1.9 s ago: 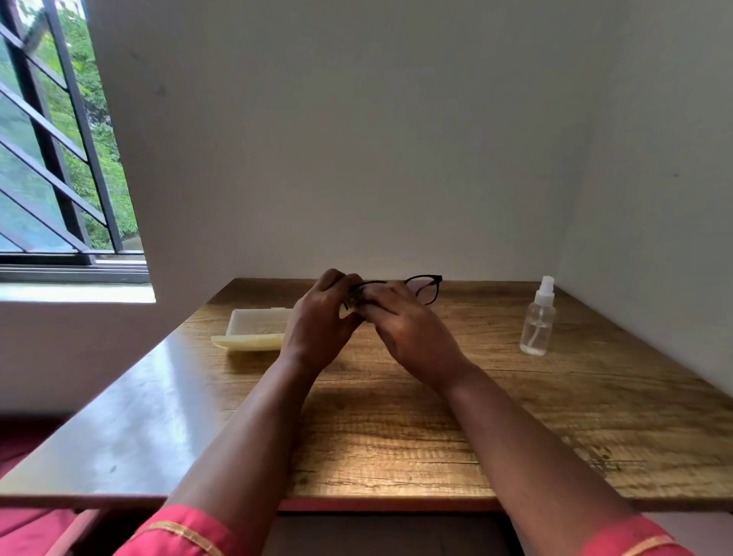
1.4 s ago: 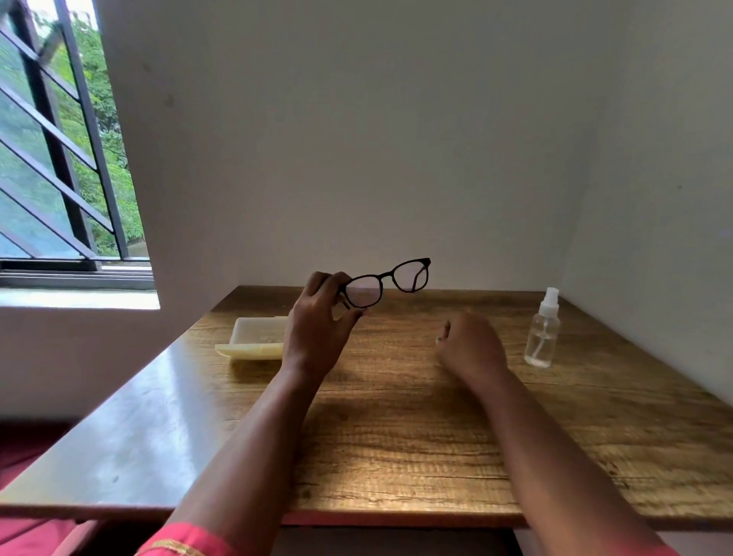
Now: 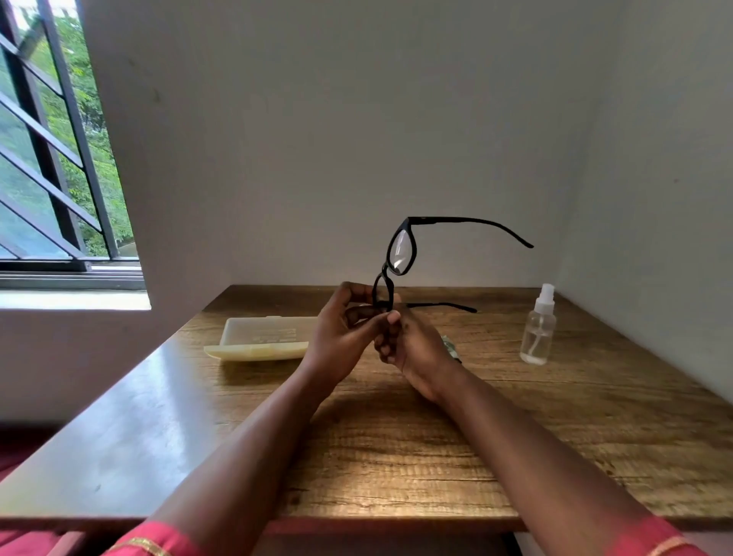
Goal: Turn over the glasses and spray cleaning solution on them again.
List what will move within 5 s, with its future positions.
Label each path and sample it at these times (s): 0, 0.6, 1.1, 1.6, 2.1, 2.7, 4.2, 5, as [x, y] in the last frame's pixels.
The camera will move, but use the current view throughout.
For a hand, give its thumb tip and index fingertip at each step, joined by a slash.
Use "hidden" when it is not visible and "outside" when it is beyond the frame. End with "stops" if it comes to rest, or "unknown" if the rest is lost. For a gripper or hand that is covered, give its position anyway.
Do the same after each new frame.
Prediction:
black-framed glasses: [387, 267] [390, 291] [395, 291] [390, 290] [385, 288] [386, 292] [365, 276] [367, 278]
clear spray bottle with white nozzle: [538, 328] [538, 328] [538, 328] [538, 328] [538, 328] [538, 328] [473, 305] [431, 326]
left hand: [392, 318]/[376, 298] [405, 333]/[356, 266] [373, 327]/[360, 287] [367, 327]/[355, 286] [358, 323]/[348, 285] [363, 324]/[353, 287] [348, 313]/[333, 282] [351, 314]/[336, 283]
right hand: [393, 297]/[371, 323] [437, 289]/[412, 298] [451, 278]/[434, 277] [444, 281]/[432, 278] [434, 281]/[422, 278] [428, 289]/[421, 283] [459, 309]/[466, 270] [415, 324]/[403, 282]

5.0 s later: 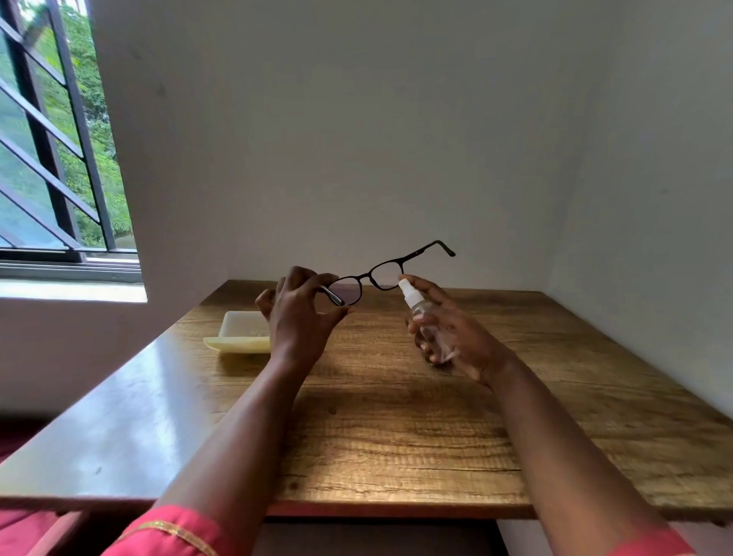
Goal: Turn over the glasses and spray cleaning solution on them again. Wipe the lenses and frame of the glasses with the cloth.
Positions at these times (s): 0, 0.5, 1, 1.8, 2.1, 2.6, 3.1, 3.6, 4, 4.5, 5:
black-framed glasses: [365, 275] [371, 284] [373, 286] [370, 289] [369, 288] [374, 283] [376, 284] [375, 283] [376, 284] [364, 290] [400, 281]
small grey-green cleaning cloth: [432, 352] [432, 352] [432, 352] [432, 352] [432, 352] [432, 352] [432, 352] [428, 346] [426, 342] [375, 298] [361, 298]
clear spray bottle with white nozzle: [427, 322] [418, 302] [418, 293] [398, 292] [392, 299] [481, 302] [502, 305] [498, 327] stops
left hand: [348, 310]/[335, 280] [352, 314]/[340, 281] [355, 317]/[344, 285] [357, 319]/[345, 287] [358, 318]/[345, 285] [355, 317]/[343, 284] [357, 318]/[346, 284] [356, 316]/[344, 282] [356, 316]/[344, 282] [358, 319]/[349, 284] [363, 318]/[354, 285]
right hand: [412, 321]/[400, 280] [417, 314]/[408, 263] [423, 310]/[414, 263] [398, 320]/[381, 275] [395, 316]/[392, 273] [470, 316]/[480, 301] [491, 323]/[512, 302] [429, 307]/[428, 306] [422, 341]/[433, 337] [385, 307]/[382, 298] [380, 315]/[367, 297]

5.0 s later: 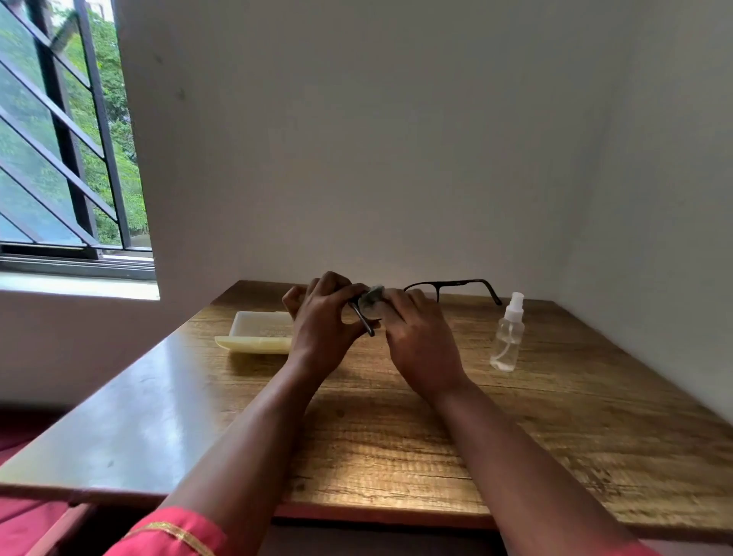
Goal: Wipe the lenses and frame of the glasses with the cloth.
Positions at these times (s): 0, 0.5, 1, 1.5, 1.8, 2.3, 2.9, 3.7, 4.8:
black-framed glasses: [410, 287] [413, 287] [423, 294] [370, 303] [371, 301] [418, 292] [399, 293] [412, 286] [395, 295]
small grey-green cleaning cloth: [372, 302] [375, 301] [373, 306] [386, 300] [388, 303] [370, 305] [365, 301] [379, 299] [407, 298]
right hand: [390, 319]/[377, 301] [392, 320]/[385, 303] [397, 327]/[384, 313] [392, 315]/[388, 299] [391, 316]/[393, 303] [391, 324]/[371, 313] [385, 328]/[361, 305] [397, 315]/[385, 299] [415, 306]/[411, 291]

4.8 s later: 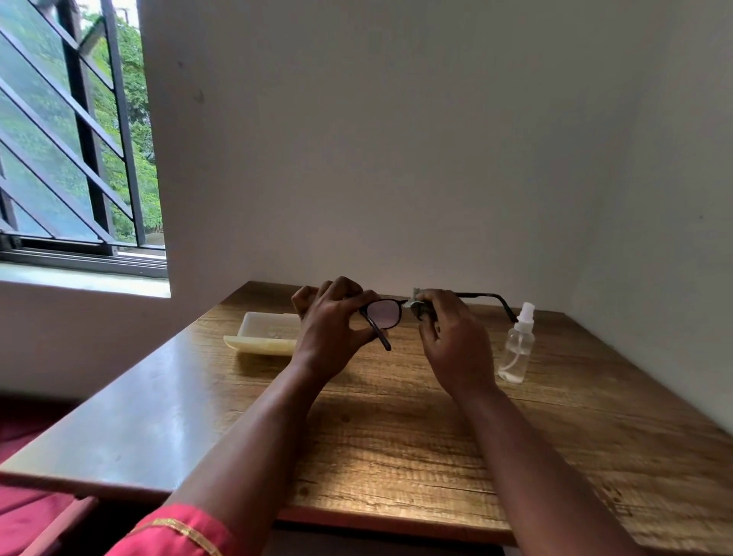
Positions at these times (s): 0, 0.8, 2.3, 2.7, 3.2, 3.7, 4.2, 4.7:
right hand: [424, 313]/[421, 298] [435, 317]/[437, 310] [432, 314]/[428, 293] [421, 316]/[416, 301] [427, 320]/[421, 303] [430, 311]/[427, 303] [430, 323]/[422, 308] [425, 315]/[417, 306]

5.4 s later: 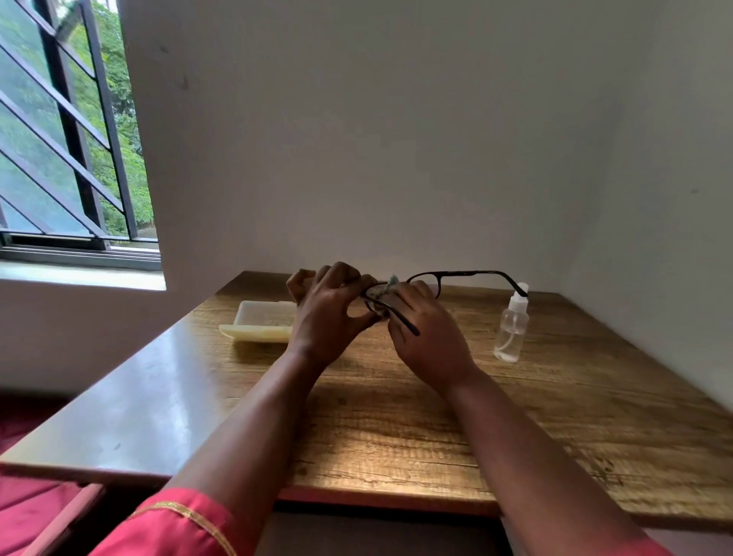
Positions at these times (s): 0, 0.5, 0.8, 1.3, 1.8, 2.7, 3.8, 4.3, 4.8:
black-framed glasses: [405, 282] [403, 280] [396, 275] [388, 284] [387, 291] [386, 296] stops
small grey-green cleaning cloth: [386, 290] [385, 290] [391, 295] [378, 305] [414, 304] [411, 291] [403, 296] [401, 296] [394, 295]
left hand: [379, 313]/[371, 285] [381, 309]/[372, 282] [374, 309]/[364, 276] [344, 300]/[356, 291] [366, 312]/[369, 280] [383, 323]/[379, 293] stops
right hand: [393, 313]/[380, 297] [392, 311]/[380, 294] [403, 297]/[394, 286] [385, 310]/[382, 300] [422, 302]/[415, 292] [421, 282]/[432, 275] [409, 294]/[414, 279] [416, 294]/[410, 284] [404, 292]/[400, 281]

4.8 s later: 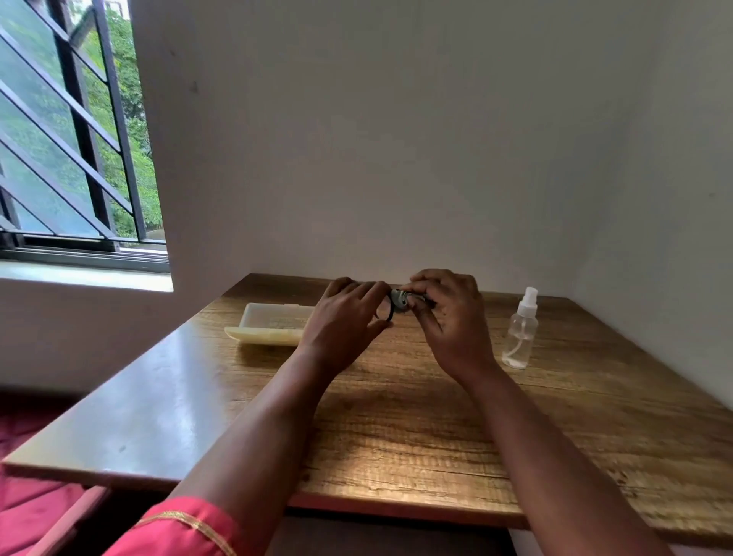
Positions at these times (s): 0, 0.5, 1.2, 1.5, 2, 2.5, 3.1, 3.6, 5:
black-framed glasses: [389, 300] [395, 298] [390, 295] [390, 299] [396, 296] [393, 291] [394, 299] [389, 295] [393, 278]
small grey-green cleaning cloth: [401, 299] [418, 293] [398, 299] [399, 300] [431, 311] [462, 315] [455, 293] [409, 307] [395, 318]
right hand: [411, 296]/[406, 285] [430, 290]/[428, 278] [405, 303]/[402, 290] [404, 299]/[399, 286] [434, 306]/[422, 293] [465, 310]/[453, 308] [447, 288]/[459, 286] [418, 303]/[404, 285] [399, 307]/[388, 297]

